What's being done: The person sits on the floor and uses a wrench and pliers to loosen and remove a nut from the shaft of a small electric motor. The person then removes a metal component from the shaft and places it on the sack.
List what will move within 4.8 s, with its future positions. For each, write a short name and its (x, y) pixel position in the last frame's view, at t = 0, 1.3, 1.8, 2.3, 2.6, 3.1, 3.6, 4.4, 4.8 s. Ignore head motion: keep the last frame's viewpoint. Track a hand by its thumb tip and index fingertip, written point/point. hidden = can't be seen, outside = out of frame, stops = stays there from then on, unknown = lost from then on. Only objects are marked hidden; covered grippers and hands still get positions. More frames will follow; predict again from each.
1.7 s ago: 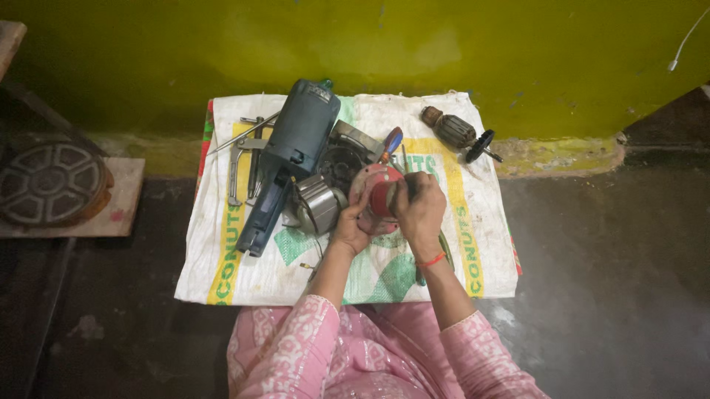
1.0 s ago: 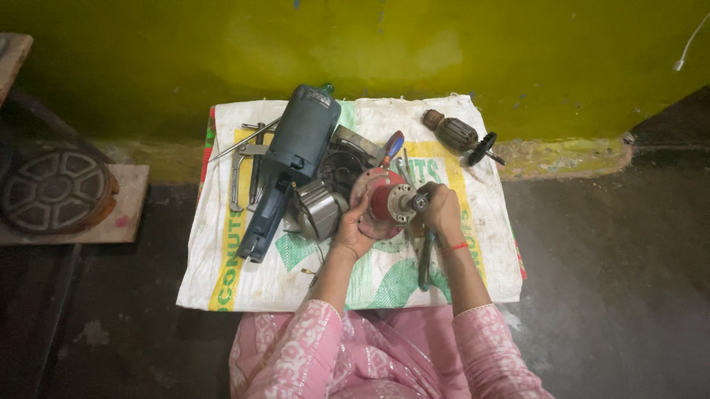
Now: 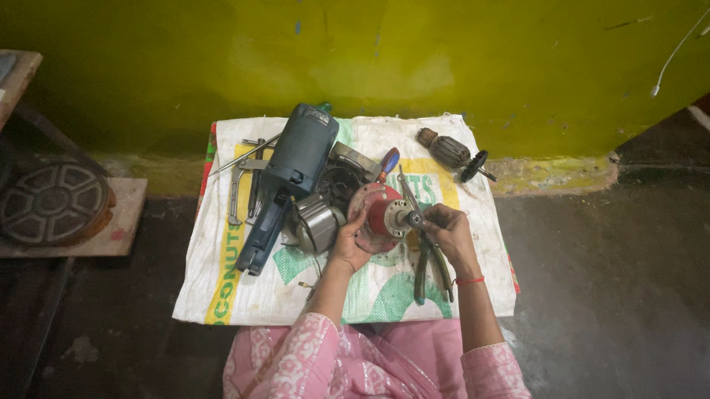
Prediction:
silver ring wrench: (423, 225) (437, 166) (436, 173) (432, 168) (419, 154) (404, 145) (438, 168) (432, 167) (391, 151)
right hand: (422, 224)/(421, 220) (431, 166)/(430, 167) (423, 180)/(428, 176) (420, 174)/(422, 172) (410, 174)/(409, 160) (397, 165)/(397, 164) (430, 170)/(429, 173) (417, 183)/(422, 173) (393, 184)/(383, 169)

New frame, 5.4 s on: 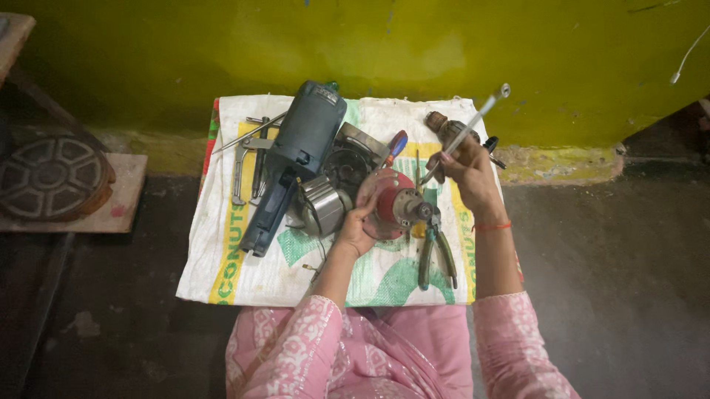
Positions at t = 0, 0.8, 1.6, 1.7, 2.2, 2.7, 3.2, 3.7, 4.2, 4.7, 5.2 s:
silver ring wrench: (461, 137) (443, 154) (460, 136) (463, 147) (453, 168) (419, 133) (409, 152) (454, 168) (429, 136) (382, 170) (461, 162)
right hand: (441, 154)/(441, 147) (428, 170)/(431, 164) (441, 156)/(441, 151) (443, 160)/(444, 157) (439, 174)/(440, 173) (411, 163)/(405, 151) (406, 179)/(408, 175) (441, 174)/(443, 173) (420, 163)/(418, 160) (404, 191)/(394, 181) (446, 168)/(444, 168)

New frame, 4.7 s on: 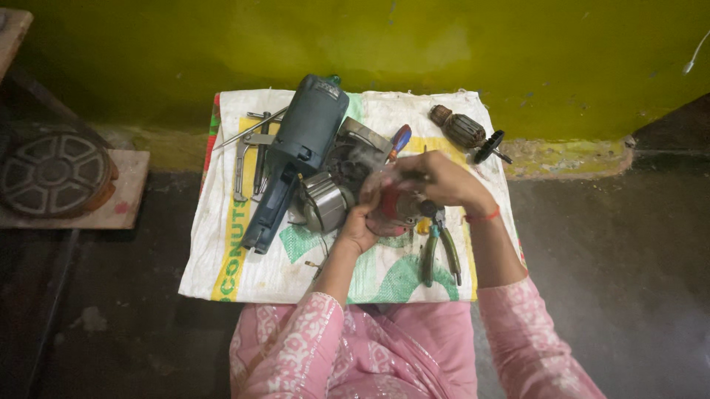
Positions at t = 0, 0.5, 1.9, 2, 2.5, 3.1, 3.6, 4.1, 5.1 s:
silver ring wrench: (383, 168) (463, 159) (469, 149) (465, 159) (458, 164) (367, 178) (467, 159) (459, 164) (463, 137)
right hand: (406, 189)/(395, 180) (448, 165)/(446, 165) (450, 159)/(449, 158) (446, 167)/(446, 166) (443, 170)/(443, 169) (392, 189)/(384, 181) (451, 164)/(449, 165) (444, 169)/(442, 170) (444, 155)/(441, 156)

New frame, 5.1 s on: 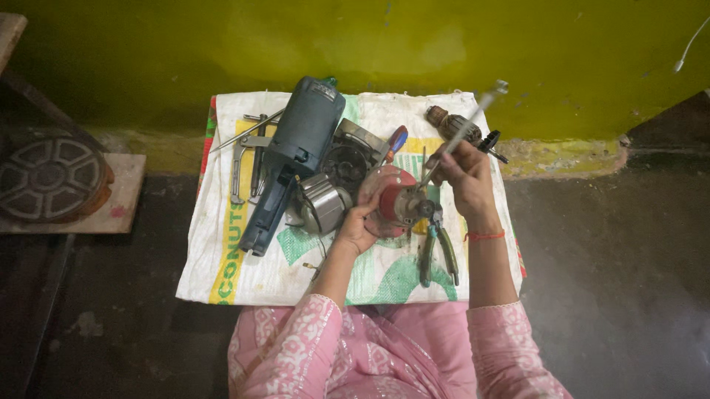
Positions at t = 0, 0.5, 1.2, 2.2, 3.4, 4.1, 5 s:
silver ring wrench: (460, 135) (462, 167) (405, 138) (466, 171) (433, 135) (476, 160) (426, 136)
right hand: (442, 154)/(438, 154) (444, 170)/(440, 174) (401, 168)/(397, 166) (446, 173)/(441, 174) (415, 165)/(414, 162) (454, 162)/(448, 165) (412, 160)/(409, 162)

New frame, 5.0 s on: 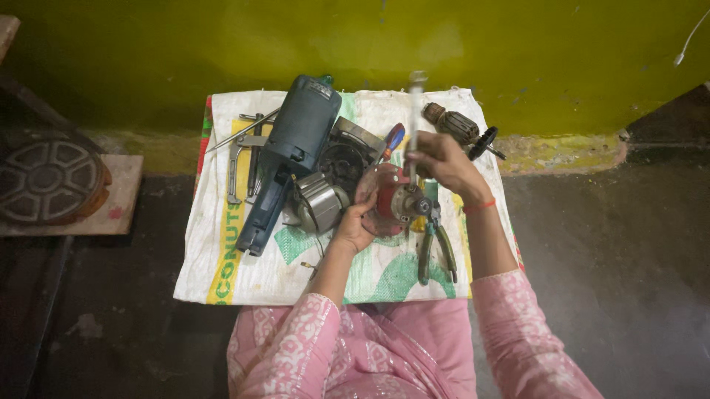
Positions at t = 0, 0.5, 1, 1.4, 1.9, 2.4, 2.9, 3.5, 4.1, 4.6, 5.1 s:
silver ring wrench: (414, 129) (421, 139) (456, 167) (453, 165) (471, 160) (435, 213) (408, 195) (408, 195) (408, 195) (424, 208) (429, 210)
right hand: (408, 156)/(405, 158) (418, 159)/(415, 163) (446, 168)/(441, 170) (445, 166)/(441, 167) (462, 165)/(455, 167) (429, 176)/(429, 179) (406, 187)/(411, 186) (449, 175)/(452, 171) (450, 187)/(461, 175) (421, 201)/(422, 189) (422, 205)/(425, 190)

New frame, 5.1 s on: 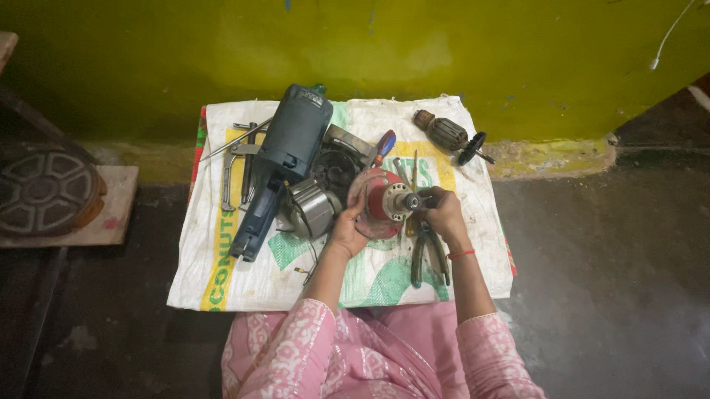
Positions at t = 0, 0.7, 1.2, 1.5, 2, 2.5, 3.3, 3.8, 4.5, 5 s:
silver ring wrench: (418, 211) (444, 214) (483, 203) (495, 224) (454, 217) (457, 205) (447, 231) (430, 235) (432, 219) (412, 231)
right hand: (416, 210)/(419, 195) (426, 217)/(425, 213) (438, 203)/(445, 189) (433, 208)/(438, 204) (434, 207)/(434, 204) (428, 200)/(428, 198) (431, 217)/(429, 214) (430, 220)/(429, 218) (427, 205)/(428, 206) (412, 229)/(418, 232)

